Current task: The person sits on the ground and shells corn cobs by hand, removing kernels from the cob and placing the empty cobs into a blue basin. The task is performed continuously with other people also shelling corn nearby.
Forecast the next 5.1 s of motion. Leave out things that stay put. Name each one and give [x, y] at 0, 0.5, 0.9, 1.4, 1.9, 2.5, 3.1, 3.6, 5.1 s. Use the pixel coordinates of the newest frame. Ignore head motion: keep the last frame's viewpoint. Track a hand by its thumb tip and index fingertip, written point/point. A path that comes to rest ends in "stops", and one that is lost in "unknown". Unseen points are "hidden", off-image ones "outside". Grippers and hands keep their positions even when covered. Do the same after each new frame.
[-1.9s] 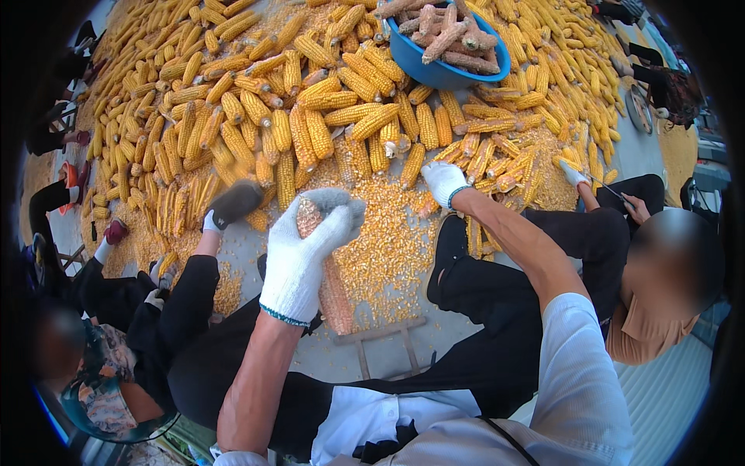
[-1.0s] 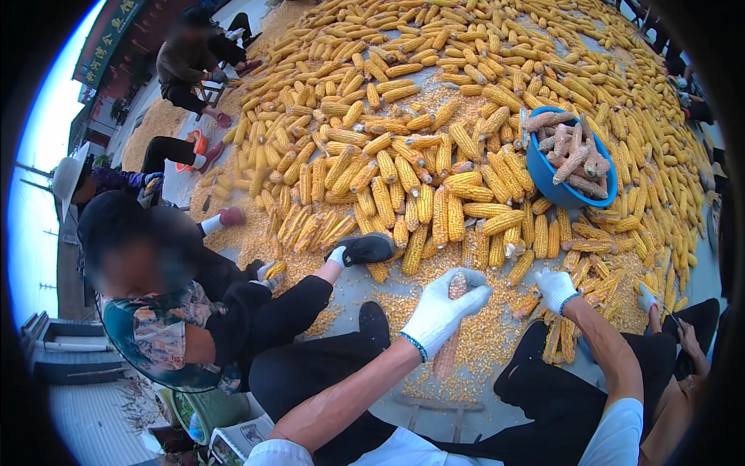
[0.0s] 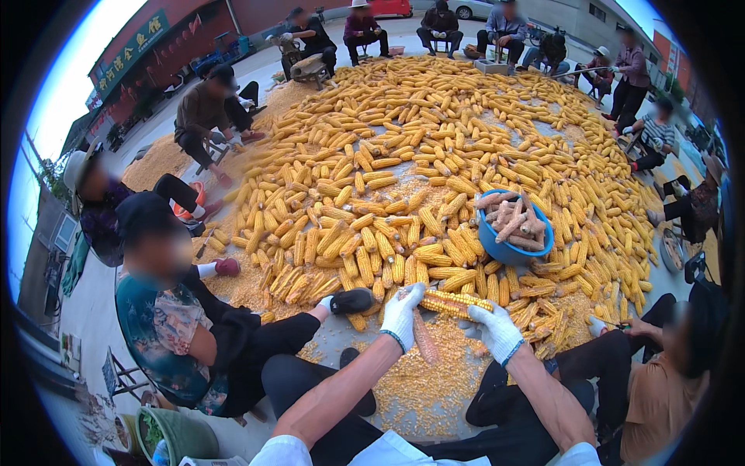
bare reddish corn cob: [418, 327] [420, 317] [430, 327] [420, 324] [418, 330] [414, 336] [418, 315] [416, 321] [411, 310]
partly shelled yellow corn ear: [456, 305] [454, 316] [450, 321] [444, 324] [436, 327] [437, 332] [451, 317] [440, 326] [438, 317]
left hand: [420, 286]/[422, 285] [438, 283]/[436, 278] [440, 284]/[438, 277] [440, 291]/[435, 294] [434, 289]/[434, 286] [440, 304]/[438, 304] [430, 264]/[437, 261] [438, 283]/[437, 280] [413, 273]/[415, 267]
right hand: [471, 308]/[468, 303] [453, 339]/[460, 330] [444, 341]/[463, 327] [446, 330]/[441, 340] [433, 347]/[451, 333] [432, 348]/[446, 347] [459, 321]/[447, 332] [439, 335]/[441, 336] [445, 323]/[433, 327]

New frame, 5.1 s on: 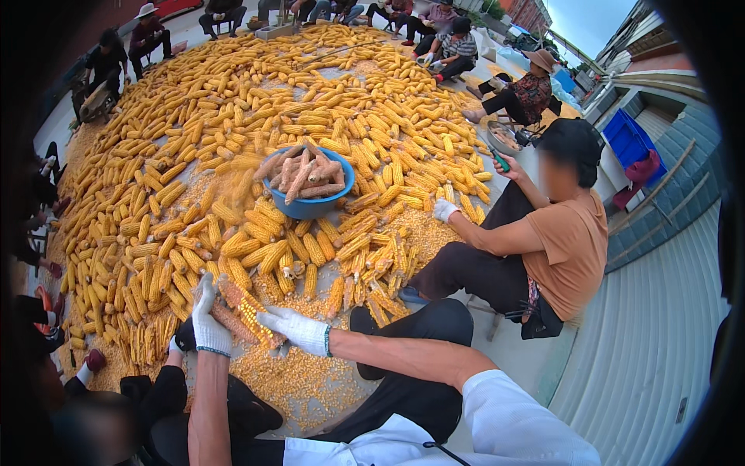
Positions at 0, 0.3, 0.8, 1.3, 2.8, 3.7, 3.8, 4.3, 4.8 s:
partly shelled yellow corn ear: [249, 311] [247, 315] [252, 310] [254, 324] [257, 320] [258, 325] [258, 323] [255, 313] [257, 304]
left hand: [205, 281]/[209, 271] [197, 285]/[211, 277] [207, 280]/[220, 270] [227, 285]/[230, 283] [219, 281]/[228, 283] [223, 288]/[227, 294] [221, 286]/[225, 293] [207, 273]/[220, 281] [229, 277]/[229, 283]
right hand: [256, 316]/[254, 321] [256, 316]/[254, 318] [261, 309]/[265, 305] [258, 325]/[266, 326] [266, 306]/[256, 333] [258, 314]/[259, 326] [258, 314]/[258, 327] [258, 302]/[259, 310] [257, 318]/[268, 299]

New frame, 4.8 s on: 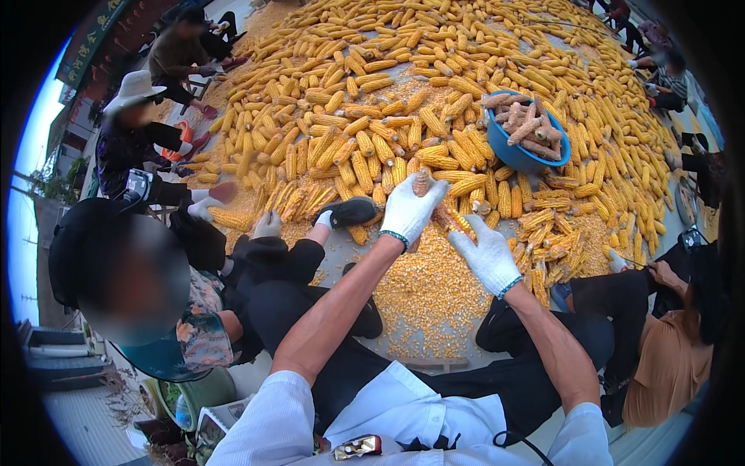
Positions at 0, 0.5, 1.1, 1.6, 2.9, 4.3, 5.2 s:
bare reddish corn cob: [418, 212] [410, 216] [420, 220] [426, 221] [425, 235] [428, 234] [425, 229]
partly shelled yellow corn ear: [454, 221] [446, 224] [448, 217] [452, 227] [447, 242] [450, 238] [452, 204]
left hand: [441, 182]/[433, 187] [421, 176]/[428, 192] [416, 171]/[433, 179] [419, 172]/[439, 180] [439, 195]/[438, 206] [438, 195]/[439, 199] [413, 180]/[429, 185]
right hand: [450, 236]/[465, 223] [455, 233]/[462, 224] [458, 225]/[456, 219] [463, 222]/[451, 235] [450, 239]/[459, 243] [452, 225]/[450, 243] [463, 217]/[466, 197]

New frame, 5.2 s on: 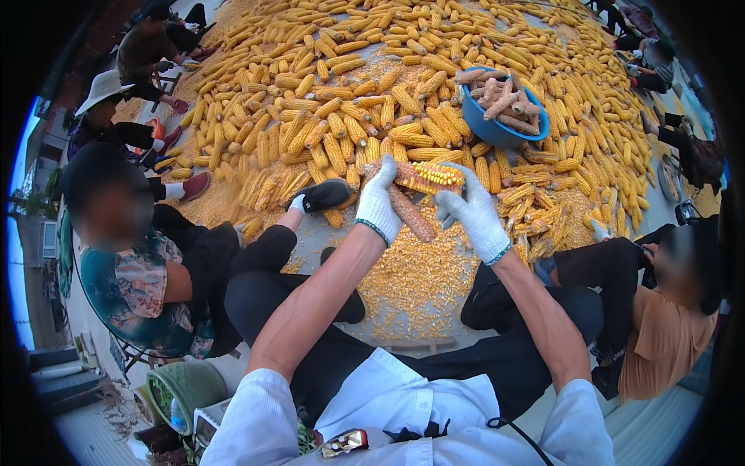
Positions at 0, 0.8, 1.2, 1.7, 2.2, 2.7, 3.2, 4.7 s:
bare reddish corn cob: [402, 205] [413, 223] [408, 204] [407, 208] [406, 203] [392, 198] [411, 202] [408, 206]
partly shelled yellow corn ear: [428, 178] [461, 167] [486, 179] [439, 200] [434, 197] [428, 207] [437, 199] [436, 215]
left hand: [387, 155]/[404, 160] [423, 172]/[434, 194] [429, 166]/[433, 183] [427, 168]/[429, 168] [410, 156]/[420, 159] [414, 162]/[416, 170] [415, 150]/[426, 152] [423, 168]/[421, 168]
right hand: [441, 190]/[443, 171] [453, 177]/[464, 154] [481, 166]/[485, 154] [429, 215]/[444, 188] [431, 205]/[440, 211] [437, 201]/[432, 223] [451, 194]/[437, 216] [447, 194]/[428, 220]

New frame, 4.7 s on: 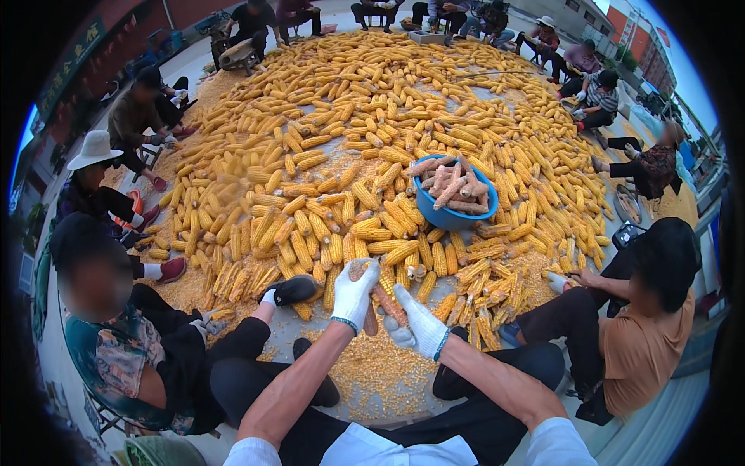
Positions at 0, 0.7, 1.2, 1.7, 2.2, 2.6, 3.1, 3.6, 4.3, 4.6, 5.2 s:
bare reddish corn cob: [364, 299] [353, 286] [350, 298] [359, 292] [344, 294] [349, 292] [341, 302] [354, 309] [352, 293] [367, 304] [363, 298]
partly shelled yellow corn ear: [390, 305] [382, 280] [373, 295] [382, 287] [373, 292] [383, 299] [376, 305] [382, 302] [384, 278] [389, 290] [385, 288]
left hand: [374, 265]/[374, 264] [342, 239]/[364, 238] [351, 249]/[362, 263] [355, 242]/[372, 253] [344, 247]/[360, 262] [372, 262]/[375, 265] [364, 267]/[366, 277] [377, 274]/[378, 273] [352, 243]/[362, 243] [375, 260]/[370, 253] [355, 246]/[369, 251]
right hand: [398, 286]/[383, 310] [397, 283]/[390, 293] [387, 295]/[383, 318] [390, 294]/[390, 306] [391, 294]/[384, 317] [392, 307]/[395, 314] [385, 321]/[401, 315] [383, 311]/[400, 308] [398, 284]/[402, 303] [391, 295]/[400, 309] [402, 285]/[385, 310]

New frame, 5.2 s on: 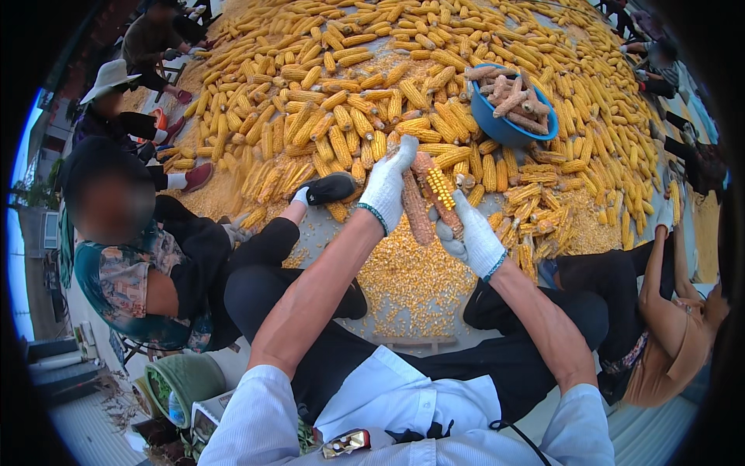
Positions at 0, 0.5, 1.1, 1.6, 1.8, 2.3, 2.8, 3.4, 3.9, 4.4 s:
bare reddish corn cob: [411, 198] [406, 211] [408, 215] [416, 219] [407, 217] [419, 224] [409, 212] [411, 212] [412, 201] [408, 192]
partly shelled yellow corn ear: [438, 190] [430, 206] [431, 207] [429, 208] [427, 209] [432, 211] [432, 193] [435, 209] [438, 193] [431, 188]
left hand: [409, 136]/[421, 146] [412, 154]/[413, 162] [417, 160]/[416, 163] [421, 160]/[418, 160] [414, 162]/[406, 164] [420, 168]/[411, 168] [403, 152]/[413, 162] [405, 156]/[405, 157] [420, 165]/[422, 165] [411, 151]/[421, 155]
right hand: [458, 190]/[435, 216] [443, 197]/[429, 223] [440, 204]/[435, 225] [433, 211]/[438, 229] [437, 201]/[433, 225] [432, 212]/[435, 223] [439, 199]/[438, 220] [432, 216]/[423, 228] [433, 211]/[429, 211] [431, 205]/[440, 212]

